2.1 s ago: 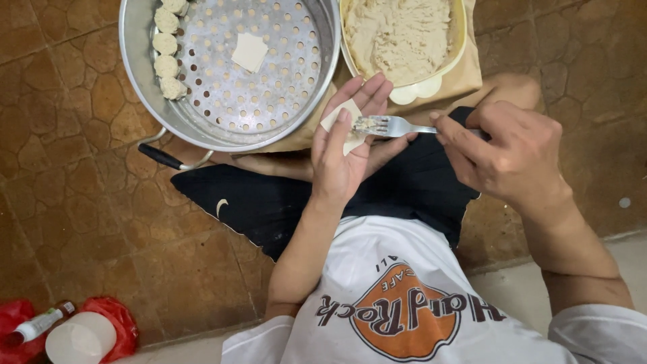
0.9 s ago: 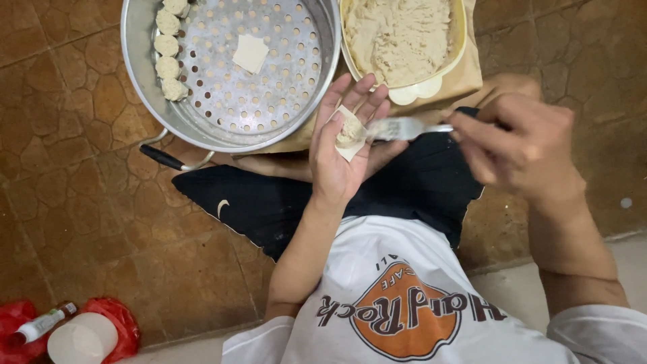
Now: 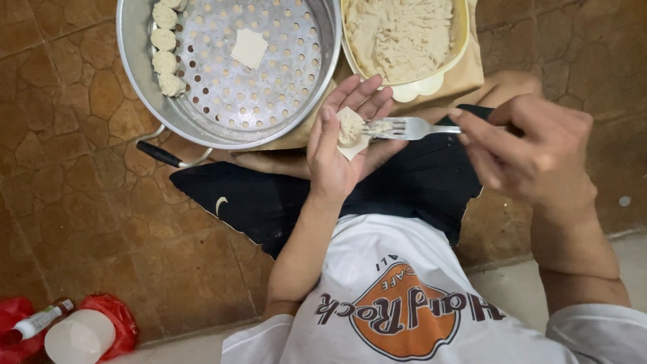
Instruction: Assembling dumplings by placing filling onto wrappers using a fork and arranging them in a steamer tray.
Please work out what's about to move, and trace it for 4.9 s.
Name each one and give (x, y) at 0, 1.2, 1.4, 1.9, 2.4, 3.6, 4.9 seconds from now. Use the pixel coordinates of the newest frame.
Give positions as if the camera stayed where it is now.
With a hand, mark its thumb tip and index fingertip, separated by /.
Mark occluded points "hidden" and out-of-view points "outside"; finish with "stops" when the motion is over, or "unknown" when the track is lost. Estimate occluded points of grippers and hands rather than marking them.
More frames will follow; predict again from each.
metal fork: (433, 128) (419, 134) (429, 130) (419, 134) (420, 128) (401, 131) (491, 54)
dumpling wrapper with filling: (350, 131) (348, 130) (349, 131) (346, 128) (348, 128) (348, 121) (353, 105)
left hand: (331, 108)/(356, 77) (328, 106)/(353, 74) (328, 106)/(352, 74) (328, 106)/(349, 74) (327, 105)/(357, 75) (336, 108)/(355, 72) (339, 91)/(367, 68)
right hand: (466, 129)/(456, 112) (457, 126)/(438, 120) (465, 125)/(451, 114) (455, 125)/(436, 117) (454, 122)/(436, 113) (434, 123)/(419, 114) (528, 55)/(535, 64)

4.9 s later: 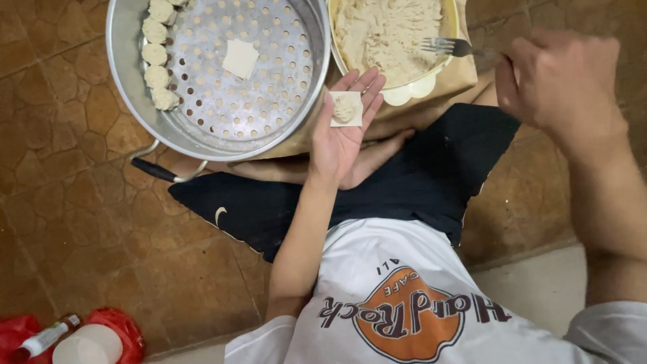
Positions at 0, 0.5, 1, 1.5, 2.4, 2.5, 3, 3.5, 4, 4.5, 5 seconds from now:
metal fork: (479, 53) (425, 29) (434, 56) (444, 54) (447, 56) (446, 56) (441, 61) (445, 56) (448, 77) (419, 111) (381, 128)
dumpling wrapper with filling: (346, 108) (352, 108) (350, 108) (350, 108) (349, 107) (349, 107) (351, 107) (352, 107) (348, 106) (344, 114) (328, 115)
left hand: (331, 95)/(358, 71) (338, 95)/(364, 70) (337, 95)/(362, 70) (339, 96)/(361, 70) (338, 93)/(360, 66) (338, 92)/(359, 65) (340, 93)/(359, 65) (341, 92)/(362, 65) (333, 90)/(357, 62) (330, 102)/(350, 67) (311, 107)/(318, 66)
right hand: (516, 52)/(523, 60) (462, 39)/(447, 26) (472, 69)/(457, 49) (473, 54)/(464, 47) (464, 55)/(468, 54) (466, 58)/(465, 55) (455, 63)/(457, 67) (459, 61)/(456, 61) (466, 81)/(461, 83) (444, 105)/(439, 106) (409, 151)/(390, 124)

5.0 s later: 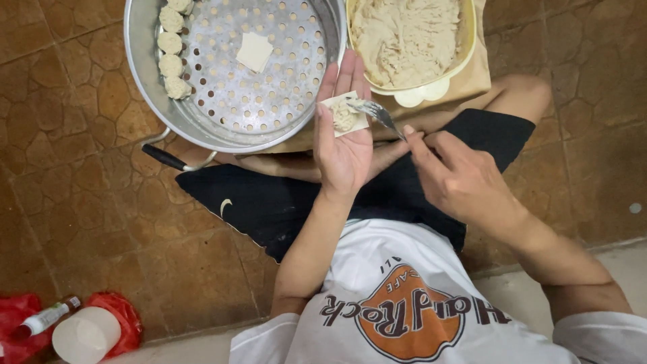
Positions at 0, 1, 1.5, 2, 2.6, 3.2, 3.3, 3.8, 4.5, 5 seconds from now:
metal fork: (396, 130) (401, 137) (431, 128) (448, 122) (422, 127) (425, 127) (417, 128) (415, 128) (423, 131) (425, 130)
dumpling wrapper with filling: (344, 114) (343, 123) (353, 125) (369, 123) (356, 122) (358, 122) (360, 121) (354, 124) (354, 121) (358, 123)
left hand: (327, 105)/(336, 64) (338, 114)/(352, 83) (345, 120)/(363, 89) (368, 125)/(383, 82) (357, 113)/(375, 91) (346, 113)/(373, 87) (345, 112)/(377, 87) (356, 116)/(369, 90) (334, 117)/(368, 85) (343, 113)/(365, 82)
right hand: (423, 155)/(406, 126) (445, 141)/(422, 129) (473, 126)/(460, 118) (496, 118)/(478, 109) (475, 149)/(439, 124) (467, 150)/(436, 125) (459, 148)/(428, 128) (458, 146)/(430, 124) (473, 149)/(440, 127) (476, 147)/(438, 125)

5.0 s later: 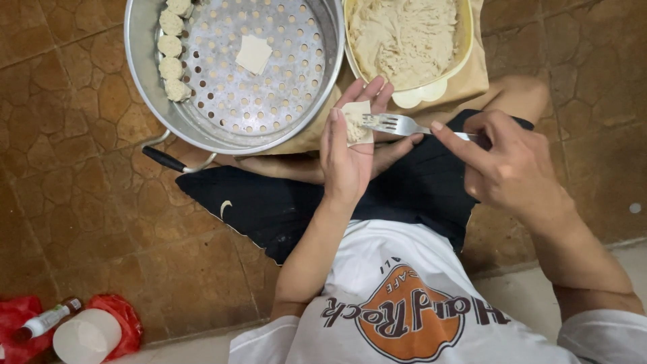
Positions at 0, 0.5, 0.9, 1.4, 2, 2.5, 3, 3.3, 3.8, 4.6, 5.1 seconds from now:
metal fork: (423, 129) (424, 127) (436, 126) (420, 130) (415, 137) (413, 138) stops
dumpling wrapper with filling: (356, 123) (358, 122) (357, 124) (349, 130) (340, 127) (341, 133) (345, 131) (342, 133) (341, 129) (341, 135) (345, 133)
left hand: (341, 114)/(362, 83) (344, 112)/(367, 80) (340, 114)/(363, 83) (331, 108)/(352, 90) (317, 107)/(344, 87) (325, 111)/(336, 87) (328, 100)/(357, 87) (333, 108)/(336, 84) (329, 99)/(348, 82) (331, 109)/(337, 84) (336, 103)/(357, 84)
right hand: (474, 146)/(435, 125) (478, 150)/(441, 123) (492, 145)/(452, 124) (472, 144)/(430, 122) (467, 154)/(422, 130) (462, 148)/(424, 129) (451, 147)/(416, 131) (447, 147)/(411, 136) (451, 145)/(413, 132) (447, 148)/(411, 138) (454, 153)/(416, 131)

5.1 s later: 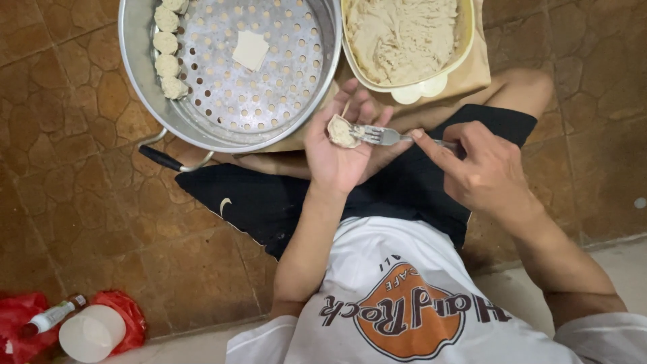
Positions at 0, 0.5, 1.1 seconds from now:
left hand: (333, 101)/(354, 81) (335, 111)/(337, 87) (335, 112)/(334, 76)
right hand: (454, 151)/(415, 129) (452, 156)/(411, 133) (455, 165)/(413, 140)

